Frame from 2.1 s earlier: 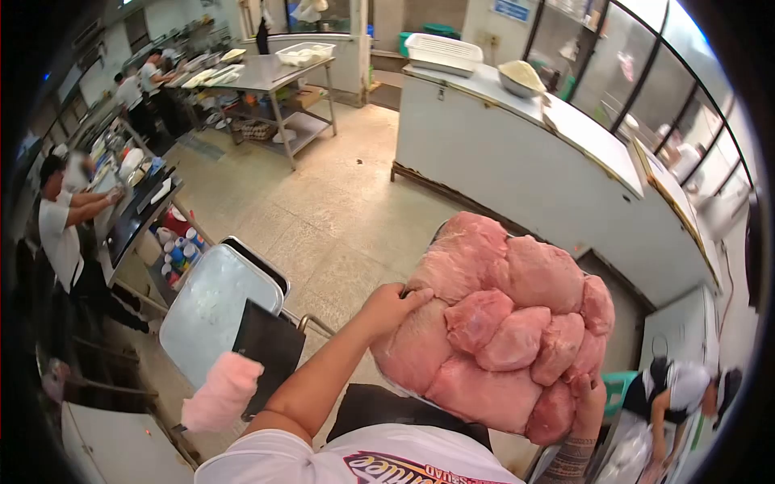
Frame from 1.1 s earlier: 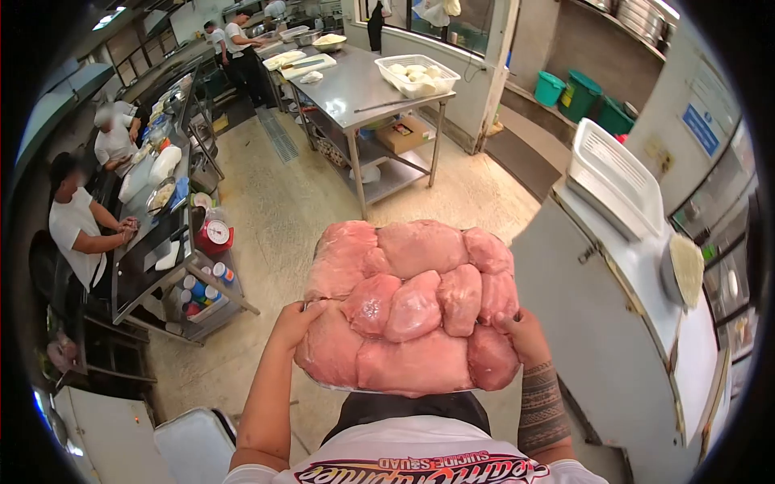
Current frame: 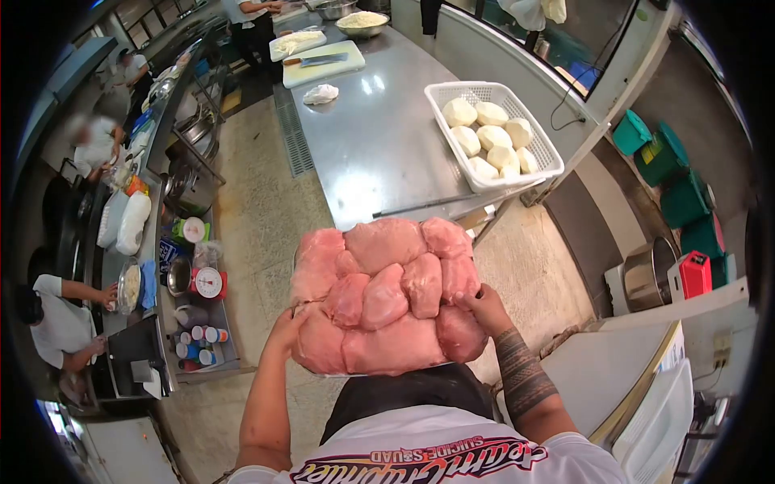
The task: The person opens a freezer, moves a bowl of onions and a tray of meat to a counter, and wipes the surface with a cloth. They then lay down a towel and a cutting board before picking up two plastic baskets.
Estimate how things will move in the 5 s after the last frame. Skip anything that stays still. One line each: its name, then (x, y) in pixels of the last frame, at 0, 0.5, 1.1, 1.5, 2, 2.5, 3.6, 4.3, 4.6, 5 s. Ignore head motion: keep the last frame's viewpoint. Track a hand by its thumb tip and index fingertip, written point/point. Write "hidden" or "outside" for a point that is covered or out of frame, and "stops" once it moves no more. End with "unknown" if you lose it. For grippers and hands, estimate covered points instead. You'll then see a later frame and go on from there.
metal tray of raw meat: (385, 296) (394, 267) (393, 252) (382, 227) (383, 212) (393, 193) (418, 175) stops
white plastic basket of peeled vegetables: (492, 136) (492, 136) (470, 107) (437, 72) (417, 55) stops
steel sharpening rod: (421, 206) (421, 206) (421, 206) (421, 206) (427, 156) (466, 155) (479, 175) (441, 132) (461, 119) (434, 119)
left hand: (309, 309)/(311, 309) (318, 293)/(307, 294) (326, 280)/(312, 286) (316, 248)/(303, 256) (317, 230)/(304, 241) (330, 205)/(318, 216) (333, 252)/(317, 250) (358, 405)/(344, 403) (349, 441)/(335, 443) (350, 456)/(337, 458)
right hand: (461, 297)/(468, 293) (513, 212)/(517, 207) (493, 134)/(494, 131) (453, 83)/(455, 84) (457, 144)/(457, 138) (493, 167)/(497, 168) (512, 203)/(514, 200) (476, 146)/(481, 146) (490, 123)/(492, 123) (478, 119)/(471, 112)

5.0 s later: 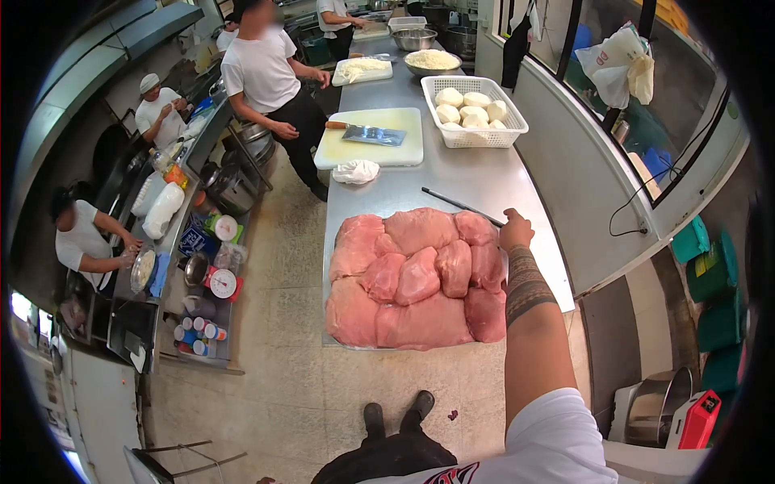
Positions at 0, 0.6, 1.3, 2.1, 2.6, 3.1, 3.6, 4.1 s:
left hand: (283, 483)/(274, 480) (383, 416)/(388, 399) outside (565, 432)/(570, 418) (580, 344)/(581, 334) (595, 265)/(589, 259) (594, 229)/(588, 225) (555, 186)/(550, 185)
right hand: (510, 226)/(506, 213) (495, 428)/(503, 415) (461, 483)/(471, 475) (592, 420)/(597, 409) (599, 343)/(599, 334) (617, 251)/(613, 245) (603, 202)/(598, 200) (565, 162)/(558, 162)

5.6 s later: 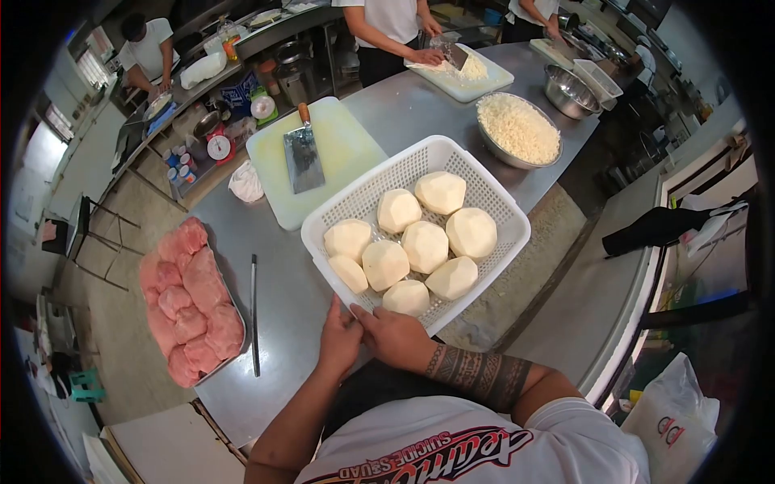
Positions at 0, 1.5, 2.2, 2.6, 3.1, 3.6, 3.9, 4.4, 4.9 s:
white plastic basket of peeled vegetables: (415, 236) (413, 238) (414, 241) (415, 236) (418, 234) (433, 220) (446, 203) (456, 195) (461, 186)
left hand: (360, 320)/(338, 295) (361, 322)/(344, 298) (366, 331)/(347, 306) (376, 324)/(366, 300) (380, 325)/(370, 300) (399, 305)/(386, 280) (412, 287)/(398, 263) (424, 275)/(410, 249) (425, 262)/(414, 239)
right hand: (365, 338)/(357, 308) (375, 352)/(374, 330) (406, 331)/(407, 316) (408, 336)/(407, 322) (410, 334)/(407, 321) (444, 312)/(440, 295) (471, 296)/(461, 282) (488, 279)/(475, 263) (462, 285)/(448, 268)

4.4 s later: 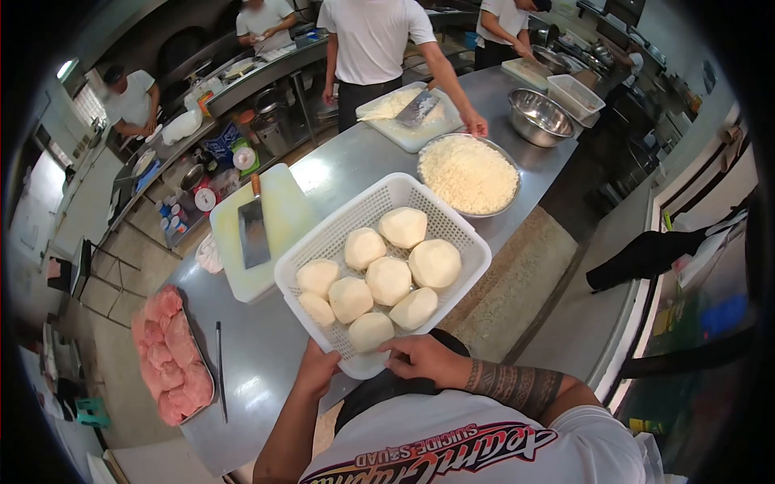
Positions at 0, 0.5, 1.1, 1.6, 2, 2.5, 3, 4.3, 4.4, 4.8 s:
white plastic basket of peeled vegetables: (381, 270) (390, 259) (431, 220) (417, 247) (418, 241) (448, 206) (437, 209) stops
yellow-stained white cutting board: (260, 231) (260, 231) (260, 231) (260, 231) (260, 231) (260, 231) (262, 231) (286, 340) (287, 343) (280, 367)
cleaver with wooden handle: (254, 229) (254, 229) (254, 229) (254, 229) (254, 229) (254, 229) (254, 229) (276, 331) (276, 333) (273, 358)
white cloth towel: (208, 254) (208, 254) (208, 254) (208, 254) (208, 254) (208, 254) (208, 254) (244, 421) (247, 424) (235, 415)
left hand: (342, 354)/(335, 327) (348, 340)/(342, 315) (408, 282)/(394, 260) (314, 253)/(293, 244) (392, 278)/(365, 263) (365, 297)/(349, 278) (205, 370)/(200, 361) (231, 405)/(228, 404) (258, 416)/(249, 412) (253, 420)/(241, 412)
right hand: (389, 368)/(380, 351) (362, 373)/(352, 355) (449, 325)/(443, 310) (512, 265)/(519, 237) (497, 271)/(514, 245) (510, 241)/(527, 218) (283, 265)/(286, 239) (308, 292)/(316, 276) (311, 296)/(320, 282) (346, 355)/(353, 336)

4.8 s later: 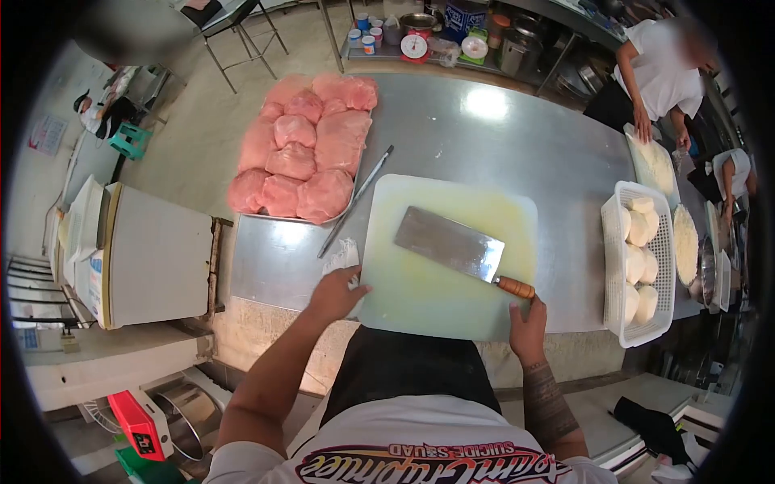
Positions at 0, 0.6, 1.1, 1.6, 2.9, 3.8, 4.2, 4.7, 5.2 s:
steel sharpening rod: (356, 201) (350, 209) (399, 242) (477, 227) (538, 255) (545, 267) stops
yellow-stained white cutting board: (448, 258) (447, 260) (451, 262) (449, 258) (449, 258) (449, 256) (451, 254) (447, 253) (459, 164)
cleaver with wooden handle: (454, 246) (454, 246) (533, 235) (565, 238) stops
white cloth towel: (343, 260) (336, 280) (349, 284) (406, 294) (340, 292) (310, 301) (336, 296) (536, 324) (503, 357)
left hand: (364, 283)/(352, 262) (327, 264)/(320, 266) (377, 306)/(372, 306) (478, 286)/(467, 287) (327, 281)/(325, 276) (287, 307)/(283, 294) (322, 334)/(317, 307) (440, 335)/(459, 301) (457, 238)/(476, 203)
right hand: (517, 302)/(532, 292) (503, 291)/(518, 268) (536, 294)/(547, 293) (555, 280)/(569, 269) (534, 293)/(542, 285) (511, 257)/(506, 251) (521, 381)/(519, 367) (553, 359)/(555, 346) (529, 374)/(533, 369)

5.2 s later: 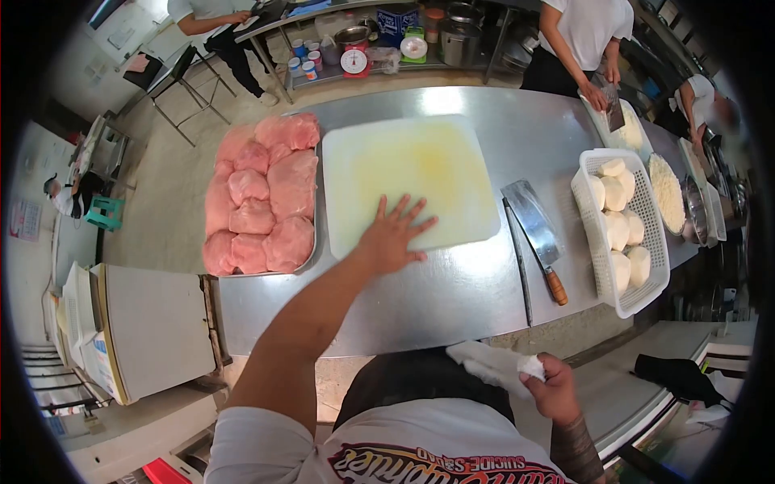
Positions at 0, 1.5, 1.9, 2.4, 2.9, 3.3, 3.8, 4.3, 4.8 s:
yellow-stained white cutting board: (409, 184) (397, 149) stops
white cloth towel: (494, 365) (394, 268) (421, 277) (405, 261) (398, 286) (399, 292) (404, 287) stops
left hand: (425, 258)/(436, 218) (369, 317)/(365, 310) (352, 268)/(350, 260) (289, 294)/(290, 276) (346, 341)/(342, 319) (357, 357)/(345, 334) (328, 239)/(326, 234) (348, 218)/(340, 210) (344, 358)/(329, 360)
right hand: (522, 378)/(525, 372) (459, 275)/(464, 269) (498, 255)/(503, 247) (550, 281)/(538, 269) (451, 308)/(451, 283) (453, 304)/(455, 275) (456, 212)/(464, 208) (445, 202)/(449, 199) (482, 345)/(485, 333)

